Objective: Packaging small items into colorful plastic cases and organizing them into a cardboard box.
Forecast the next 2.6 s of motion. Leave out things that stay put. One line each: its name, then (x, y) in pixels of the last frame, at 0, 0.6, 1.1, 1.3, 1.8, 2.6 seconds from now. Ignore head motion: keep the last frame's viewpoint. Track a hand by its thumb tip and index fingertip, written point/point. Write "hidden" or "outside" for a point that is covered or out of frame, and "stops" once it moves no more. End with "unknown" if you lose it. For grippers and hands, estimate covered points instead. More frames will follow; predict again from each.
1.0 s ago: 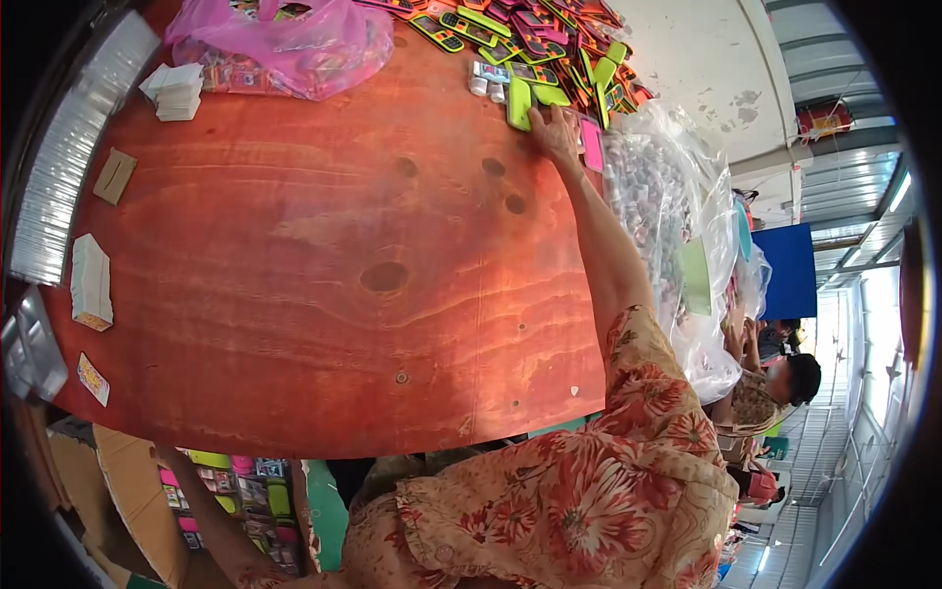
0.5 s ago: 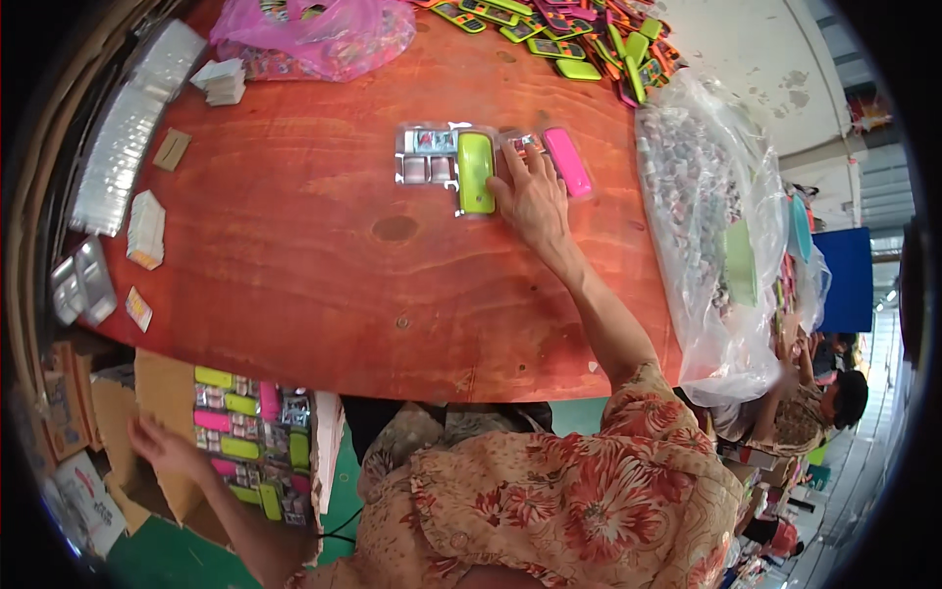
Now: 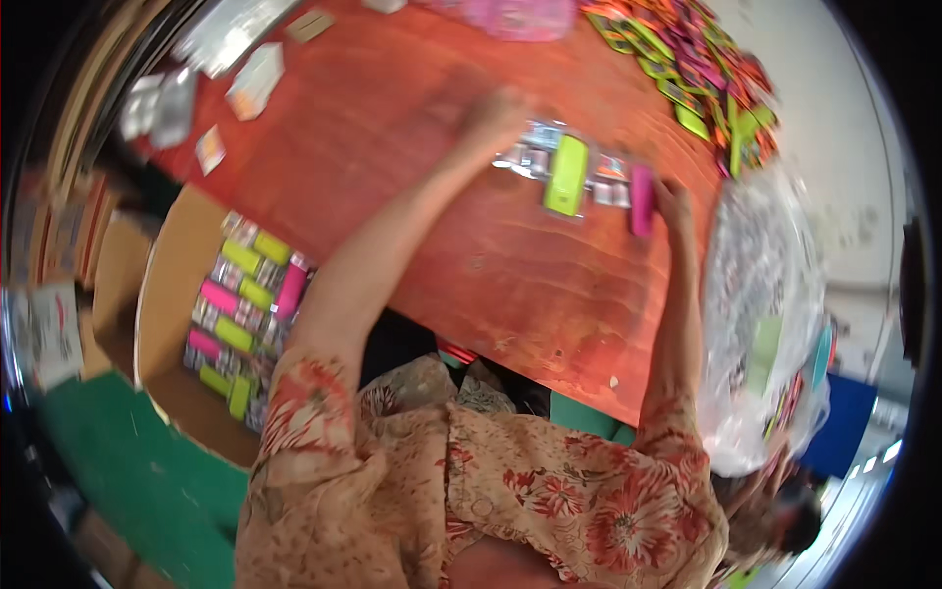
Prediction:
blister pack with lime green case: (549, 163) (590, 191) (551, 217) hidden hidden hidden
blister pack with pink case: (624, 191) (611, 177) (579, 198) (543, 221) (513, 220) (281, 272)
left hand: (538, 108)/(531, 111) (597, 141)/(569, 111) (522, 121)/(493, 114) (478, 199)/(454, 204) (484, 231)/(444, 218) (251, 285)/(258, 266)
right hand: (654, 179)/(650, 187) (638, 159)/(632, 160) (614, 194)/(608, 191) (584, 234)/(579, 228) (558, 191)/(561, 181) (317, 264)/(322, 237)

